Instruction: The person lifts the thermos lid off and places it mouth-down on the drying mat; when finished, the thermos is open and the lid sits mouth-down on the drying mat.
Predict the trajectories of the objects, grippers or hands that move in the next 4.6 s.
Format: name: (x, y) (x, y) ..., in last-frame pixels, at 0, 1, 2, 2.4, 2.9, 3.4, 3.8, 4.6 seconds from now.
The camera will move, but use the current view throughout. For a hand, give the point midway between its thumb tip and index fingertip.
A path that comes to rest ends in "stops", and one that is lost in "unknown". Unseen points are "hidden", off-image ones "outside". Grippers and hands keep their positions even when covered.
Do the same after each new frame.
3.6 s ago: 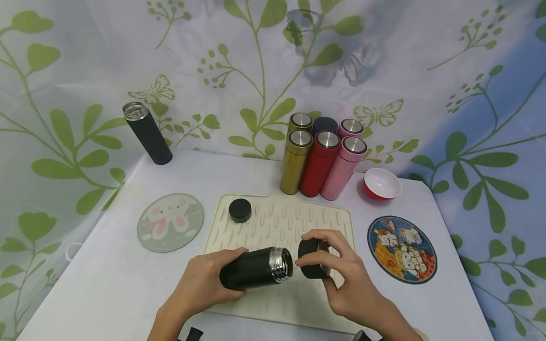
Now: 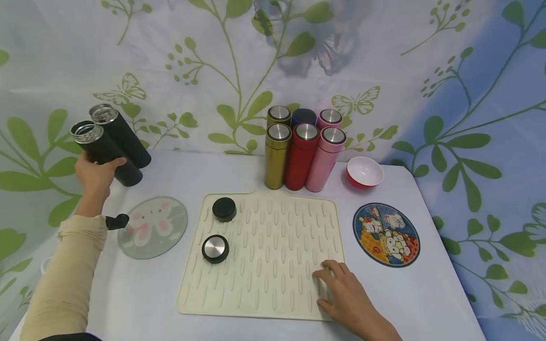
gold thermos body: (276, 163) (276, 163) (276, 163) (276, 163) (276, 164) (275, 166) (264, 165) (246, 211)
gold thermos lid with steel top: (278, 135) (278, 135) (278, 135) (278, 135) (278, 136) (276, 140) (255, 147) (262, 194)
left hand: (113, 151) (140, 191) (243, 160) (266, 159) (278, 152) (279, 157) (266, 159) (262, 208)
right hand: (319, 292) (319, 289) (319, 288) (319, 288) (319, 288) (320, 288) (320, 287) (314, 276)

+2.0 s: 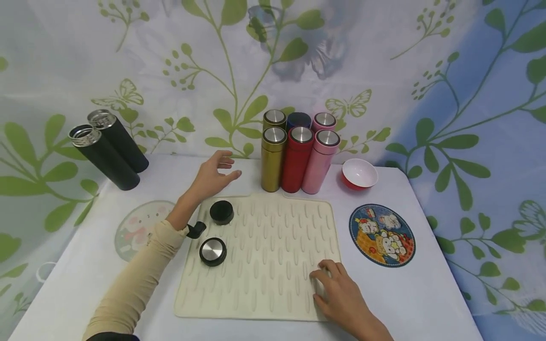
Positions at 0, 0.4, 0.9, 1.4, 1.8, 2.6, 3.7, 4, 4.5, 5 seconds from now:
gold thermos body: (271, 166) (271, 166) (272, 166) (271, 168) (260, 167) (242, 211) (240, 274) (238, 272) (228, 287) (229, 276)
gold thermos lid with steel top: (274, 138) (274, 138) (274, 139) (271, 142) (251, 149) (257, 194) (297, 276) (295, 276) (279, 277) (283, 273)
left hand: (239, 163) (262, 161) (274, 155) (275, 159) (262, 161) (258, 208) (274, 277) (271, 277) (261, 282) (262, 277)
right hand: (315, 288) (316, 289) (316, 288) (316, 288) (317, 288) (311, 275) (286, 270) (285, 271) (269, 280) (278, 272)

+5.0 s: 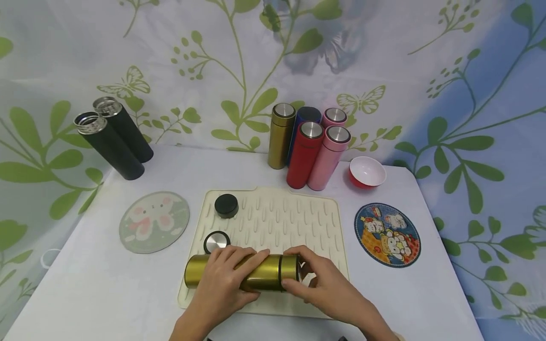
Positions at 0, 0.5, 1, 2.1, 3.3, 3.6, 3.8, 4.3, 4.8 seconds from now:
gold thermos body: (235, 272) (235, 269) (235, 271) (233, 271) (193, 237) (184, 234) (183, 235) (178, 236) (175, 238)
gold thermos lid with steel top: (291, 272) (291, 268) (290, 267) (293, 263) (281, 225) (265, 216) (257, 211) (250, 208) (253, 207)
left hand: (268, 274) (268, 269) (268, 270) (269, 270) (203, 235) (193, 232) (193, 232) (186, 234) (182, 236)
right hand: (285, 270) (286, 255) (285, 274) (279, 261) (273, 226) (262, 217) (254, 211) (248, 209) (255, 207)

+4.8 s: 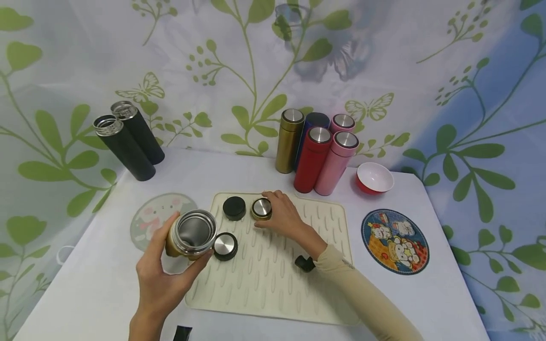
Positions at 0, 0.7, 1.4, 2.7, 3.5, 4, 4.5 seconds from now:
gold thermos body: (188, 236) (177, 218) (179, 189) (167, 144) (164, 141) stops
left hand: (195, 234) (185, 218) (183, 181) (163, 134) (158, 130) (153, 127) (149, 128)
right hand: (262, 210) (305, 240) (332, 280) stops

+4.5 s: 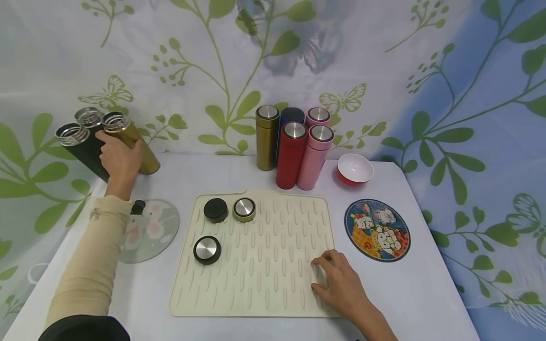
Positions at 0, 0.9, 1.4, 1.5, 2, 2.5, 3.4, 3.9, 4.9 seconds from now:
gold thermos body: (266, 145) (266, 145) (266, 145) (266, 145) (266, 146) (262, 153) (230, 155) (217, 186) (204, 258)
gold thermos lid with steel top: (267, 116) (267, 116) (267, 116) (267, 116) (267, 117) (256, 129) (210, 112) (227, 155) (255, 254)
left hand: (118, 134) (222, 151) (255, 136) (259, 135) (269, 133) (265, 143) (232, 135) (230, 174) (236, 258)
right hand: (315, 277) (316, 276) (316, 277) (316, 277) (316, 277) (316, 277) (315, 276) (315, 275) (276, 262)

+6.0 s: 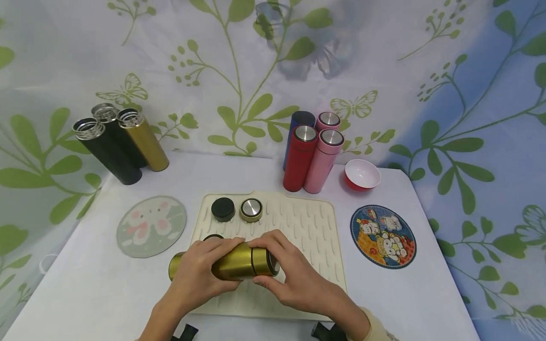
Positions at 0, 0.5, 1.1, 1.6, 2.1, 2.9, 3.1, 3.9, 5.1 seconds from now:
gold thermos body: (215, 265) (220, 258) (220, 258) (219, 256) (218, 255) (215, 260) (219, 263) (222, 271) (220, 265)
gold thermos lid with steel top: (264, 260) (275, 253) (273, 255) (275, 254) (272, 253) (270, 254) (268, 254) (267, 264) (269, 255)
left hand: (247, 263) (253, 257) (253, 257) (253, 257) (251, 253) (246, 259) (247, 262) (248, 271) (244, 267)
right hand: (253, 264) (266, 242) (264, 259) (266, 246) (267, 257) (264, 263) (264, 264) (266, 274) (260, 259)

